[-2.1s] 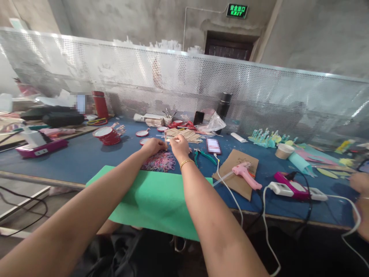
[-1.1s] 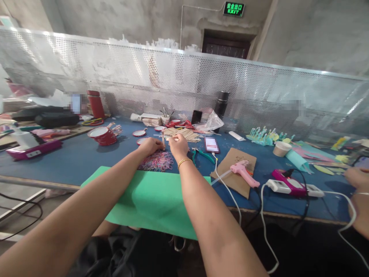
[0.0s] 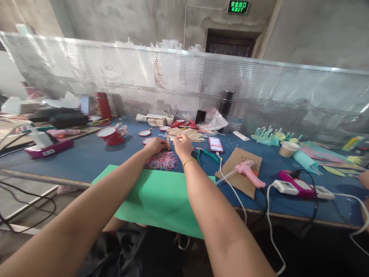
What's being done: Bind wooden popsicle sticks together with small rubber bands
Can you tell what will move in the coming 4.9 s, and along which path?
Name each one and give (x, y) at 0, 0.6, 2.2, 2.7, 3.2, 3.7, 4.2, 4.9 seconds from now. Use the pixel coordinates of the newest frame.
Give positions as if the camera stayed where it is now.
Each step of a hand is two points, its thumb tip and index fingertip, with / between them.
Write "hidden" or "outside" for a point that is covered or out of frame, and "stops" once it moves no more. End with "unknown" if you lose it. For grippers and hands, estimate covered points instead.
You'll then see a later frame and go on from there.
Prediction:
wooden popsicle stick bundle: (168, 141) (168, 140) (169, 135) (163, 129) (156, 127) (157, 130) (151, 126) (162, 127)
left hand: (170, 147)/(168, 148) (170, 146)/(167, 148) (172, 137)/(170, 139) (162, 122)/(166, 126) (153, 122)/(151, 121) (157, 126)/(157, 125) (157, 127)/(158, 127) (167, 132)/(166, 133)

